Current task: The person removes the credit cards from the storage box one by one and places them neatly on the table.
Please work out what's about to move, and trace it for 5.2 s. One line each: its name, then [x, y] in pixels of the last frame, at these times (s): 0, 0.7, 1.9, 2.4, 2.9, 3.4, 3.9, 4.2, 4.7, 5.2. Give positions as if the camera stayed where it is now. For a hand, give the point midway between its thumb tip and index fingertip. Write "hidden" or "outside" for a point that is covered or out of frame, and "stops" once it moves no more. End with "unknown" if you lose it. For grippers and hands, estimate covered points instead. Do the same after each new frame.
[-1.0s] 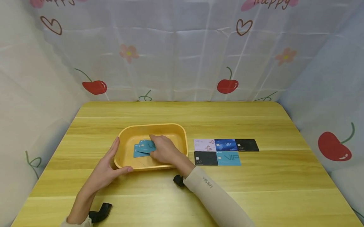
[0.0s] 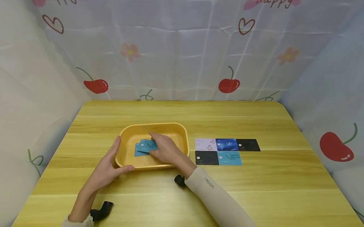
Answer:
teal VIP credit card: [148, 146] [149, 147] [149, 147] [149, 147] [148, 144] [148, 145] [146, 144] [147, 143] [153, 142] [164, 143]
right hand: [151, 141] [152, 145] [153, 144] [154, 143] [152, 141] [151, 141] [150, 141] [151, 142] [157, 140] [169, 142]

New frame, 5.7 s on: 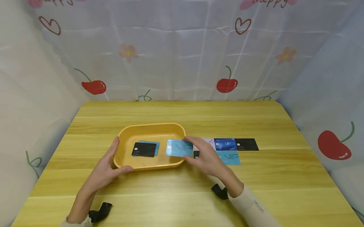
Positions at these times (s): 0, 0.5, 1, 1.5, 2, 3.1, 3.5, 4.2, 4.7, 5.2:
teal VIP credit card: [180, 148] [204, 155] [230, 160] [243, 163] [253, 160] [251, 158] stops
right hand: [184, 148] [209, 155] [234, 160] [245, 161] [255, 158] [255, 157] [256, 154] [255, 153] [254, 150] [240, 149]

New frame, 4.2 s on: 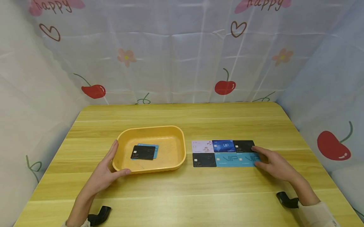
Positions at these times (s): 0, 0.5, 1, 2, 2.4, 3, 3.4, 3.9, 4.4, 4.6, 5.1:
right hand: [254, 154] [252, 152] [238, 151] [189, 150] [170, 148] [151, 149] [146, 148] [147, 152] stops

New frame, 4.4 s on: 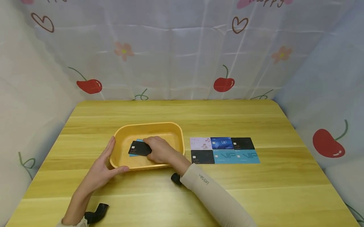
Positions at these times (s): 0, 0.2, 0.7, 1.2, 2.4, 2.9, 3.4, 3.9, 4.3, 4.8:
black VIP credit card: [140, 148] [140, 148] [141, 147] [141, 148] [140, 149] [143, 145] [152, 146] [166, 150] [180, 150] [198, 156]
right hand: [147, 149] [148, 149] [148, 149] [148, 148] [146, 144] [149, 143] [159, 144] [172, 147] [187, 149] [204, 155]

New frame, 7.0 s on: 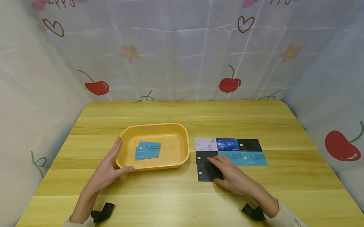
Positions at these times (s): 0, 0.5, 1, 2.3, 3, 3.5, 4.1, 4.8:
right hand: [211, 169] [206, 165] [186, 157] [150, 144] [151, 147] [151, 149] [150, 146] [148, 146]

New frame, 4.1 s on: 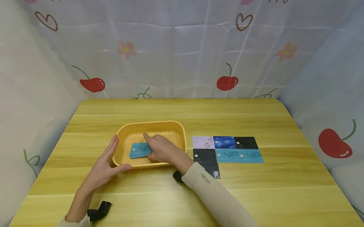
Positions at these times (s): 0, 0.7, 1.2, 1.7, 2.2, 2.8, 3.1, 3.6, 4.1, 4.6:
teal VIP credit card: [142, 150] [141, 149] [139, 149] [142, 146] [154, 150] [187, 157] [204, 163] [228, 174] [233, 174] [232, 174]
right hand: [147, 145] [146, 144] [145, 147] [149, 145] [162, 149] [196, 157] [213, 164] [235, 173] [239, 174] [237, 172]

